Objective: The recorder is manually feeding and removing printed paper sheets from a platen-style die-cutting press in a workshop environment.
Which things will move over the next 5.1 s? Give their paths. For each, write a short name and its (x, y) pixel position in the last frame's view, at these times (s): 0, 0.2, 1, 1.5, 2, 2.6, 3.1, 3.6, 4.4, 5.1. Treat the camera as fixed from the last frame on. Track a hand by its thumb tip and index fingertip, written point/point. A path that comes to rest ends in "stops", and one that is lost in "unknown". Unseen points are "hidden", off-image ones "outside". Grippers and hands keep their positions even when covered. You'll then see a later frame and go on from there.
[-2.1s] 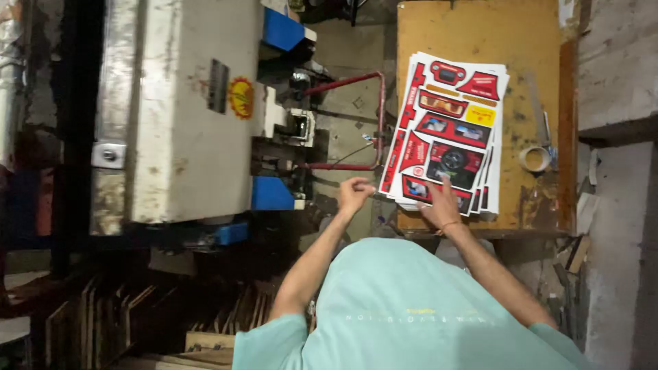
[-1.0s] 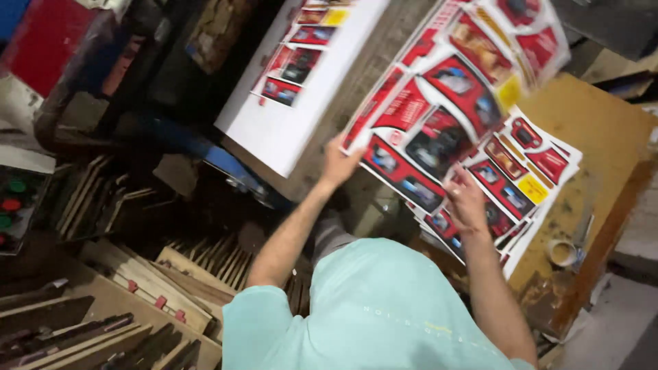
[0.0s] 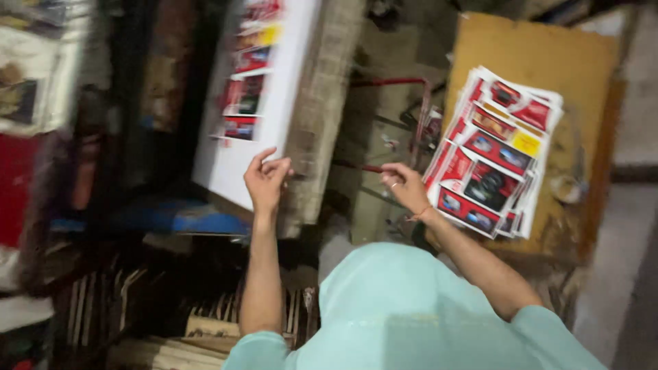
red printed sticker sheet: (496, 154) (496, 154) (473, 165) (387, 86) (329, 88) hidden hidden hidden outside hidden
red printed sticker sheet: hidden hidden hidden (494, 158) (494, 158) (494, 158) (497, 166) (477, 159) (322, 89) hidden
left hand: (286, 164)/(274, 151) (380, 195)/(374, 176) (474, 193)/(472, 184) (322, 166)/(316, 157) (283, 137)/(273, 138) (329, 194)/(320, 178) (425, 210)/(417, 200) (469, 195)/(464, 183) (279, 139)/(271, 141) (359, 198)/(353, 179)
right hand: (386, 177)/(385, 166) (423, 214)/(427, 199) (485, 217)/(488, 207) (414, 166)/(412, 144) (361, 134)/(363, 118) (413, 199)/(414, 186) (473, 238)/(498, 215) (490, 210)/(487, 199) (358, 137)/(360, 123) (398, 222)/(397, 212)

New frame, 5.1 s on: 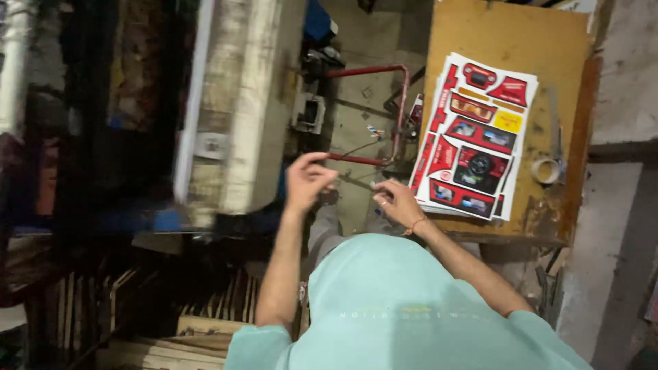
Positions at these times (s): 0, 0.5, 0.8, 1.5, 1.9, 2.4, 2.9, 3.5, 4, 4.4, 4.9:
red printed sticker sheet: (475, 137) (478, 141) (474, 143) (304, 63) (273, 64) (199, 55) (199, 55) (199, 55) (199, 55) (199, 55) hidden
red printed sticker sheet: hidden hidden hidden (467, 124) (467, 124) (467, 124) (471, 139) (453, 131) (302, 65) (271, 66) (211, 70)
left hand: (333, 175)/(326, 156) (403, 191)/(398, 181) (435, 185)/(427, 175) (274, 137)/(268, 134) (247, 124)/(238, 127) (285, 161)/(275, 147) (398, 190)/(390, 181) (439, 161)/(430, 141) (274, 141)/(267, 139) (245, 125)/(236, 129) (330, 171)/(323, 155)
right hand: (377, 197)/(376, 187) (460, 222)/(471, 200) (467, 209)/(475, 194) (351, 126)/(353, 108) (329, 112)/(327, 97) (368, 173)/(366, 161) (449, 215)/(469, 192) (466, 179)/(462, 169) (351, 127)/(353, 112) (323, 115)/(323, 101) (368, 176)/(364, 165)

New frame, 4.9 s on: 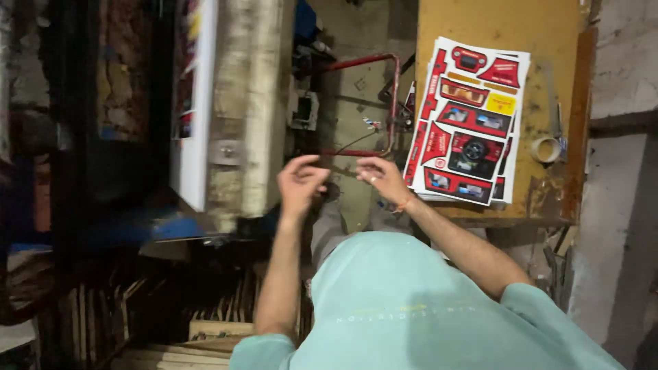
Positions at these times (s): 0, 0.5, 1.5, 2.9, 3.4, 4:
red printed sticker sheet: (471, 121) (454, 119) (299, 62) hidden hidden (188, 56)
red printed sticker sheet: hidden hidden (448, 117) (443, 125) (452, 118) (286, 45)
left hand: (323, 173)/(315, 157) (392, 176)/(385, 169) (267, 148)/(261, 146) (384, 174)/(376, 168) (430, 144)/(418, 129) (247, 131)/(243, 125)
right hand: (363, 174)/(358, 163) (450, 205)/(467, 178) (350, 131)/(347, 110) (434, 193)/(447, 168) (456, 171)/(463, 156) (334, 113)/(335, 95)

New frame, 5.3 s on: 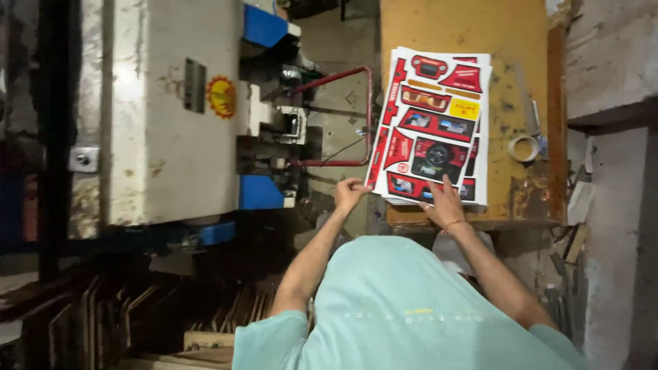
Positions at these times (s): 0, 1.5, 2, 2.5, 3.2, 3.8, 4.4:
red printed sticker sheet: (432, 128) (235, 85) (167, 89) (167, 89) (167, 89) (167, 89) hidden
red printed sticker sheet: hidden (424, 124) (424, 124) (433, 138) (392, 123) (234, 75) (186, 82)
left hand: (368, 188)/(360, 180) (216, 140)/(210, 144) (191, 168)/(180, 161) (372, 193)/(364, 185) (373, 160)/(370, 149) (209, 142)/(207, 146) (174, 160)/(165, 161)
right hand: (420, 204)/(429, 179) (290, 129)/(294, 116) (282, 175)/(280, 167) (420, 214)/(430, 187) (421, 181)/(415, 171) (286, 121)/(287, 108) (318, 116)/(322, 113)

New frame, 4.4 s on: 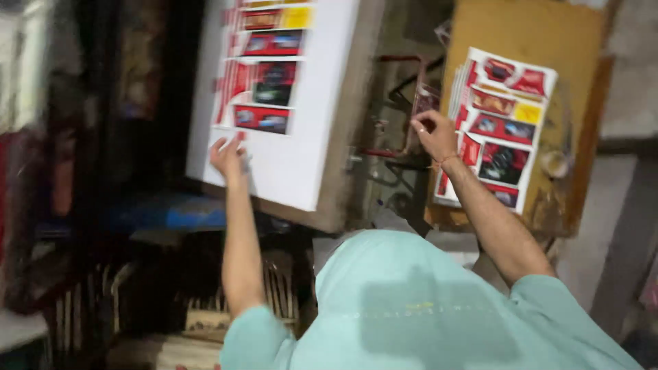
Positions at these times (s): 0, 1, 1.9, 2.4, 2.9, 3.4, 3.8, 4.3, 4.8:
red printed sticker sheet: (499, 132) (487, 147) (320, 72) (310, 58) (310, 58) (310, 58) (310, 58) (310, 58) (343, 6)
red printed sticker sheet: hidden hidden (515, 142) (515, 142) (515, 142) (508, 154) (491, 128) (322, 74) (466, 123)
left hand: (236, 139)/(224, 138) (473, 193)/(462, 187) (288, 132)/(280, 132) (262, 133)/(261, 135) (385, 180)/(381, 172) (475, 196)/(466, 188) (475, 183)/(471, 167) (289, 145)/(281, 145) (398, 89)/(356, 42)
right hand: (414, 123)/(416, 119) (496, 199)/(503, 190) (362, 125)/(364, 108) (401, 130)/(399, 117) (440, 187)/(449, 188) (495, 202)/(504, 190) (490, 183)/(481, 166) (370, 135)/(375, 116) (533, 176)/(553, 159)

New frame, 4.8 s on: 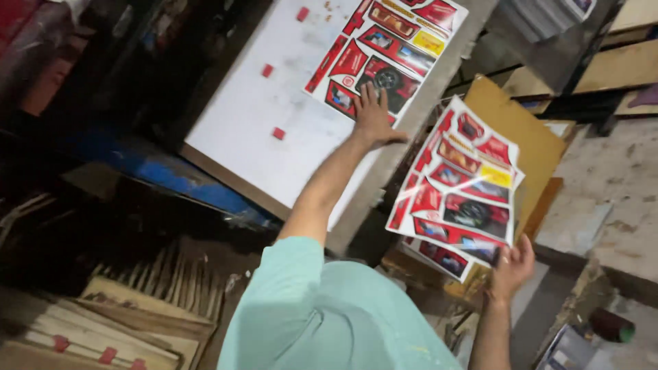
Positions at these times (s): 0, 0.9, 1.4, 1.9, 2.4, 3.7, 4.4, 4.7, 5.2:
red printed sticker sheet: (458, 185) (490, 204) (507, 202) (373, 91) (349, 88) hidden outside outside hidden
red printed sticker sheet: (444, 257) (444, 257) (444, 257) (444, 257) (444, 257) (483, 211) (355, 66) (334, 68) (261, 26)
left hand: (410, 139)/(385, 86) (435, 152)/(427, 111) (452, 210)/(454, 193) (297, 135)/(290, 127) (283, 132)/(278, 131) (463, 241)/(459, 228) (292, 125)/(283, 117) (283, 111)/(272, 109) (270, 127)/(262, 116)
right hand: (506, 248)/(525, 237) (451, 245)/(463, 234) (453, 234)/(450, 219) (372, 163)/(377, 146) (379, 157)/(377, 144) (469, 245)/(476, 238) (369, 135)/(379, 122) (361, 134)/(367, 118) (419, 197)/(432, 206)

